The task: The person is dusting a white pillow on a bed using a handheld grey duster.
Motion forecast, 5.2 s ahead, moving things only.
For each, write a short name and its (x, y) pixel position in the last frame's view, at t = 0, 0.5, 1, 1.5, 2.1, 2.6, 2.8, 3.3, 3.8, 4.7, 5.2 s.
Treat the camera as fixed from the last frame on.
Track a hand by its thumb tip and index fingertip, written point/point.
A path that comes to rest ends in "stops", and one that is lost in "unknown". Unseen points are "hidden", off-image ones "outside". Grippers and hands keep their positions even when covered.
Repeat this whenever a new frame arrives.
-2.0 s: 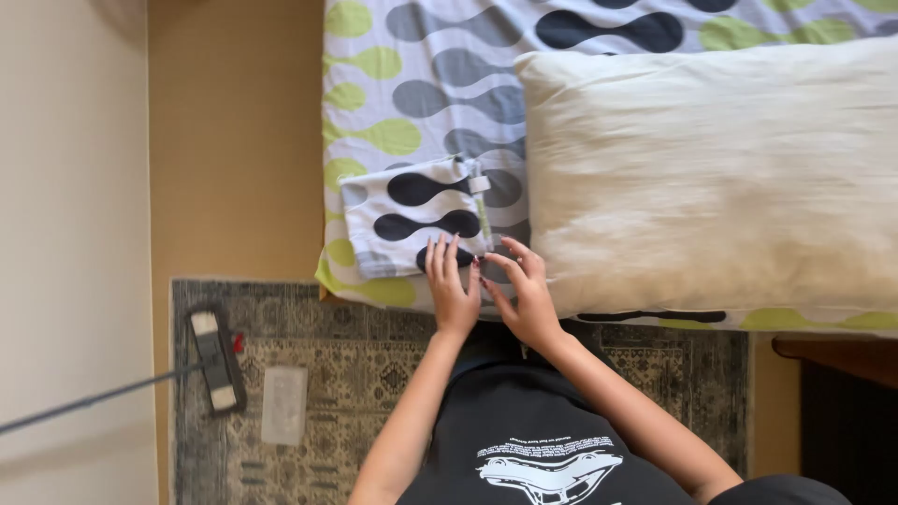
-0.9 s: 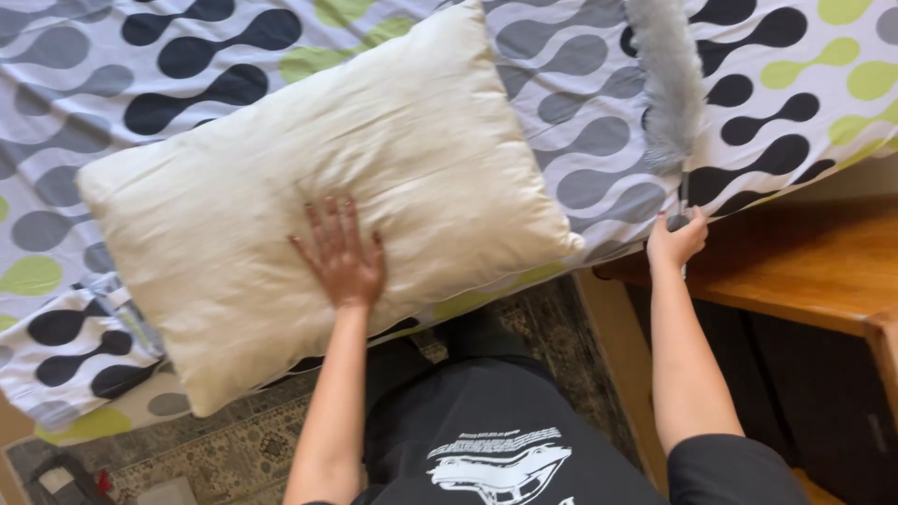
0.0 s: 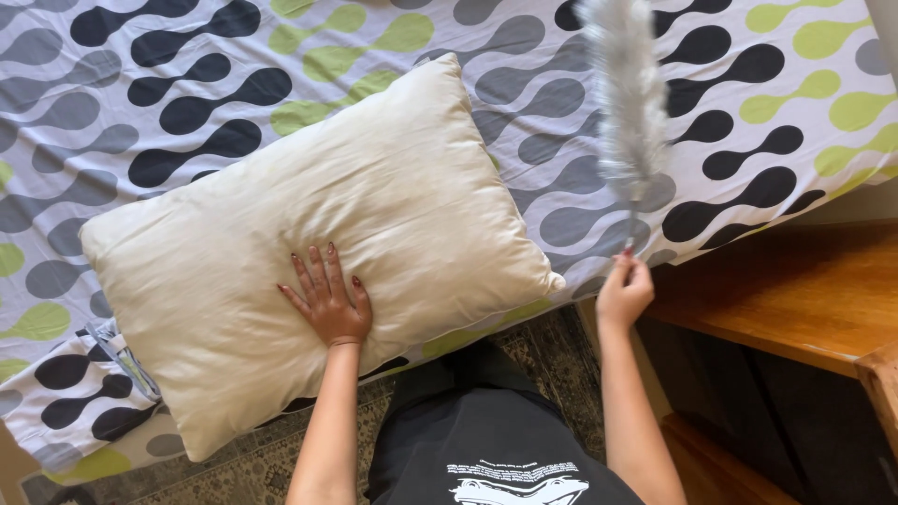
grey fluffy duster: (631, 133) (520, 167) (433, 200) (460, 206) (451, 228) (480, 223) (552, 195) (570, 191) (546, 209) (492, 229) (479, 181)
left hand: (353, 279)/(332, 247) (346, 286)/(326, 253) (340, 279)/(319, 245) (347, 281)/(324, 246) (399, 245)/(320, 234) (403, 239)/(328, 228) (404, 243)/(328, 234) (402, 244)/(325, 236) (400, 245)/(325, 237) (372, 244)/(321, 231) (369, 270)/(323, 255)
right hand: (625, 256)/(617, 258) (558, 276)/(554, 280) (521, 318)/(526, 316) (503, 342)/(504, 338) (552, 328)/(552, 313) (606, 312)/(603, 298) (620, 296)/(621, 286) (618, 303)/(617, 290) (606, 309)/(603, 300) (605, 335)/(606, 327) (579, 303)/(577, 298)

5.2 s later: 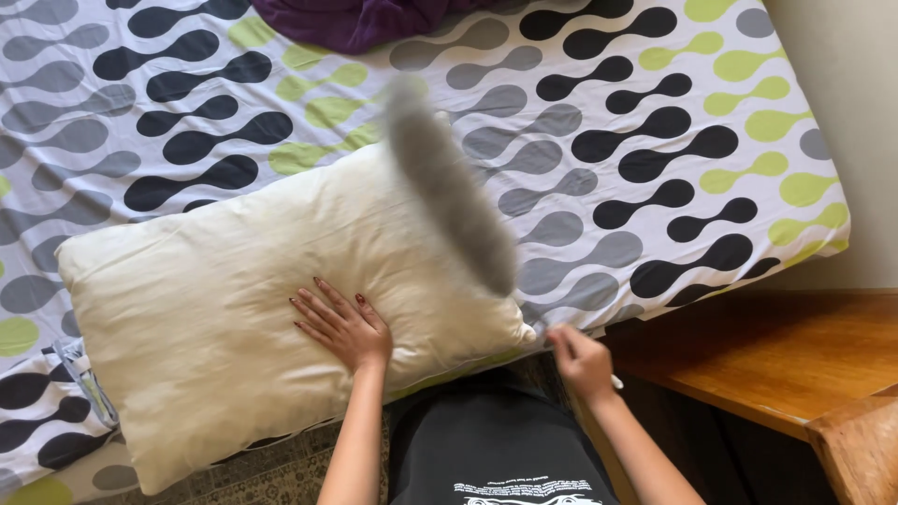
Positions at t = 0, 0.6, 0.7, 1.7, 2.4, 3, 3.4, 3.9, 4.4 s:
white pillow: (288, 297) (288, 297) (288, 297) (288, 297) (288, 297) (288, 297) (307, 291) (305, 282) (312, 283)
grey fluffy duster: (466, 217) (481, 186) (401, 257) (550, 227) (541, 250) (538, 228) (445, 286) (386, 274) (500, 256)
left hand: (358, 295)/(314, 279) (354, 293)/(311, 279) (354, 294)/(312, 279) (348, 294)/(306, 277) (366, 301)/(327, 276) (370, 306)/(332, 275) (359, 306)/(281, 271) (335, 265)/(269, 229) (320, 252)/(274, 222)
right hand: (554, 333)/(552, 328) (531, 306)/(530, 309) (520, 328)/(525, 328) (583, 331)/(582, 335) (574, 352)/(576, 357) (558, 342)/(564, 339) (507, 395)/(507, 393) (475, 405)/(474, 404) (496, 371)/(490, 387)

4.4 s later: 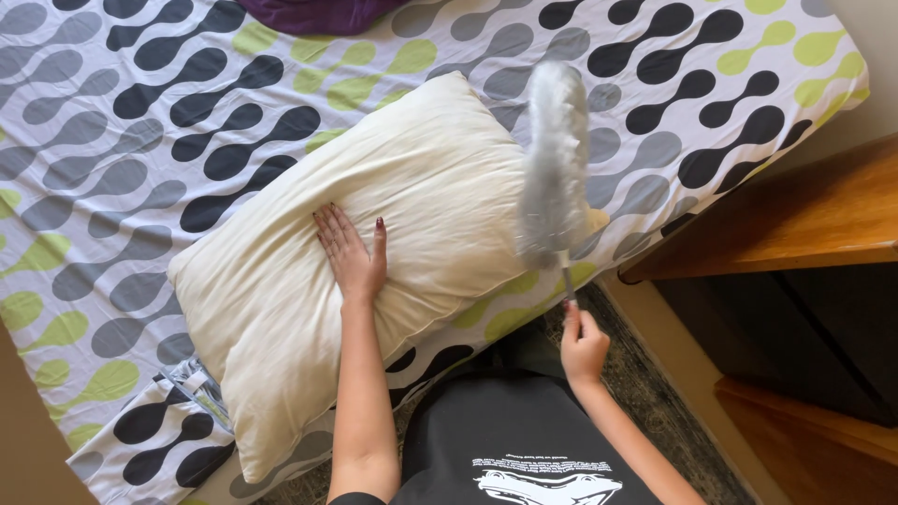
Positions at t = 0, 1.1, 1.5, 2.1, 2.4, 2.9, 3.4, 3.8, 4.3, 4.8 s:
white pillow: (376, 260) (379, 248) (379, 253) (359, 254) (351, 265) (384, 218) (441, 204) (446, 187) (439, 233) (445, 206)
grey fluffy duster: (553, 196) (604, 208) (520, 183) (568, 91) (526, 96) outside (557, 112) (354, 398) (548, 180) (383, 391)
left hand: (381, 225)/(330, 206) (356, 288)/(303, 261) (290, 347)/(210, 362) (240, 348)/(235, 363) (236, 345)/(248, 374) (225, 337)/(241, 344) (321, 333)/(329, 333) (342, 352)/(359, 366) (310, 376)/(338, 393) (328, 424)/(354, 403)
right hand: (573, 306)/(568, 326) (626, 323)/(624, 324) (578, 306)/(565, 310) (554, 212)/(574, 231) (534, 211)/(557, 232) (636, 133)/(648, 165) (584, 239)/(589, 260) (470, 390)/(487, 391) (563, 325)/(560, 341) (507, 416)/(510, 416)

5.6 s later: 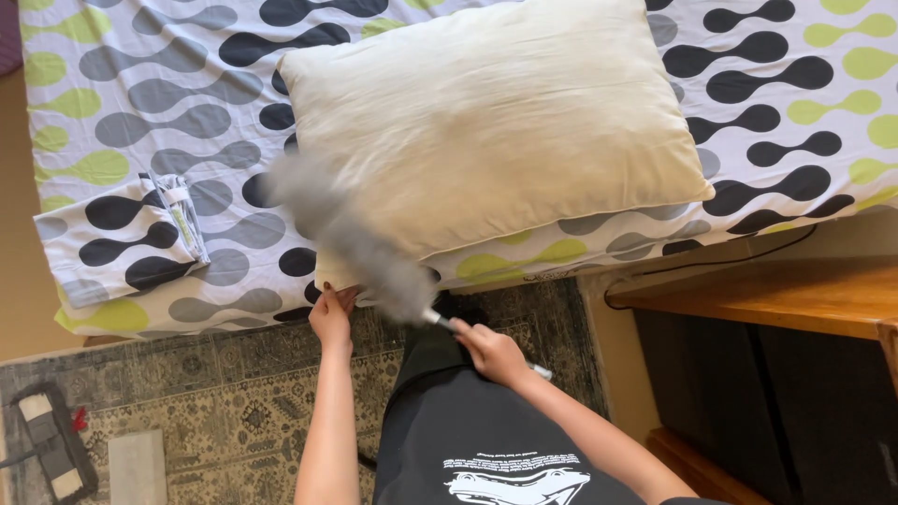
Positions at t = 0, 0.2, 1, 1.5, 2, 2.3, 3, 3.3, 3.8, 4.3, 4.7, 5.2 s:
white pillow: (491, 133) (488, 133) (502, 117) stops
grey fluffy duster: (372, 260) (428, 215) (340, 217) (680, 84) (375, 112) (592, 32) (494, 1) (311, 145) outside (348, 154) outside (463, 137)
left hand: (325, 284)/(344, 284) (328, 288)/(346, 288) (339, 255)/(297, 241) (452, 174)/(443, 128) (467, 231)/(456, 175) (474, 234)/(453, 174) (484, 221)/(460, 161) (485, 219)/(461, 157) (483, 212)/(459, 150) (312, 182)/(286, 188) (291, 216)/(284, 218) (331, 211)/(308, 224)
right hand: (463, 335)/(457, 315) (511, 319)/(504, 295) (425, 273)/(420, 267) (654, 162)/(643, 165) (444, 203)/(436, 200) (565, 144)/(554, 147) (511, 116)/(493, 119) (377, 221)/(369, 233) (637, 88)/(616, 101) (444, 229)/(440, 239) (616, 125)/(597, 128) (544, 232)/(536, 221)

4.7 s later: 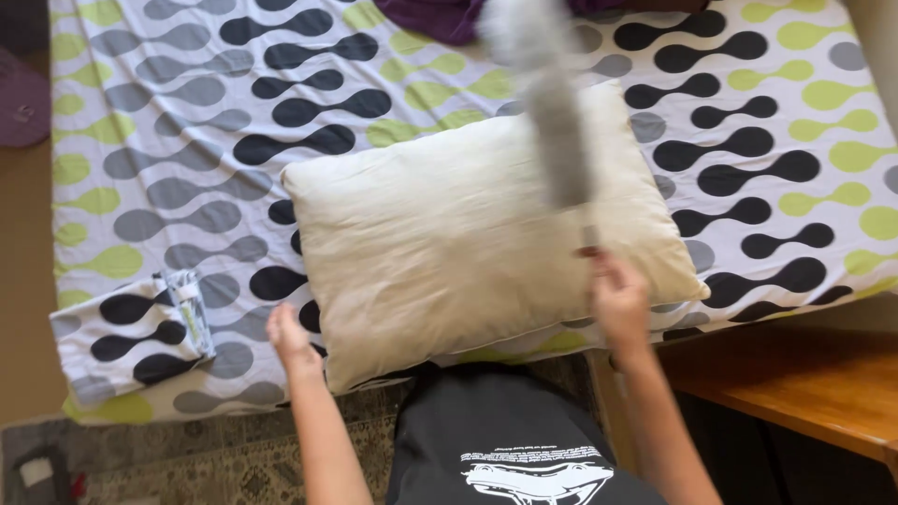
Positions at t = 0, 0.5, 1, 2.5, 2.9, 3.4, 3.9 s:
grey fluffy duster: (556, 126) (450, 250) (454, 259) (584, 229) (655, 245) (535, 302) (636, 252)
left hand: (285, 305)/(279, 303) (323, 306)/(302, 311) (336, 295)/(297, 287) (448, 267)/(393, 240) stops
right hand: (596, 256)/(578, 254) (528, 348)/(521, 335) (564, 324)/(552, 319) (621, 351)/(616, 346) (677, 350)/(672, 350) (635, 357)/(634, 361) (646, 349)/(638, 362)

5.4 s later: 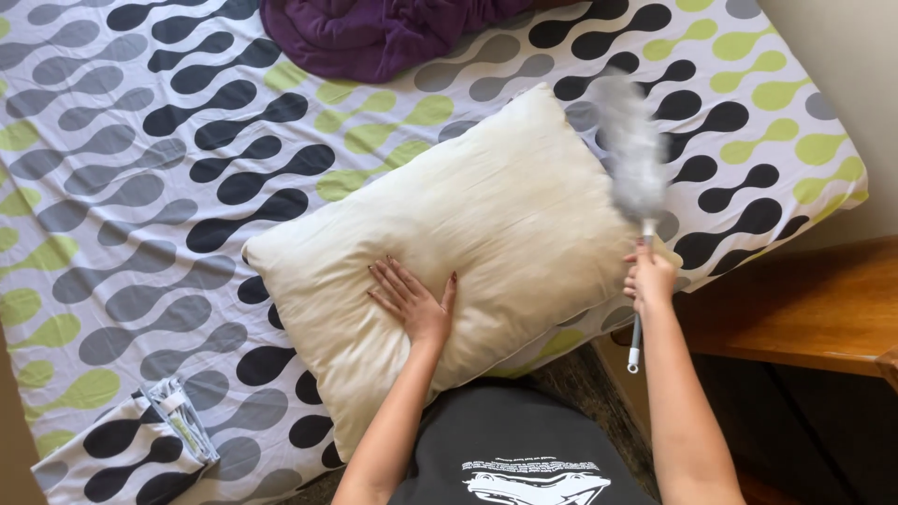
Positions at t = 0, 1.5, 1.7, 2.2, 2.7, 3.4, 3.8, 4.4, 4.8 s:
grey fluffy duster: (637, 171) (374, 414) (360, 346) (366, 254) (449, 152) (285, 323) (320, 279) (258, 379) (340, 265)
left hand: (455, 277)/(389, 262) (485, 380)/(455, 353) (487, 385)/(453, 354) (495, 419)/(454, 379) (392, 374)/(365, 364) (409, 320)/(382, 300) (415, 314)/(382, 292) stops
right hand: (640, 238)/(629, 262) (464, 409)/(476, 408) (479, 349)/(474, 353) (442, 301)/(436, 309) (523, 230)/(515, 228) (399, 341)/(369, 320) (406, 338)/(387, 316) (376, 383)/(352, 365) (393, 330)/(381, 313)

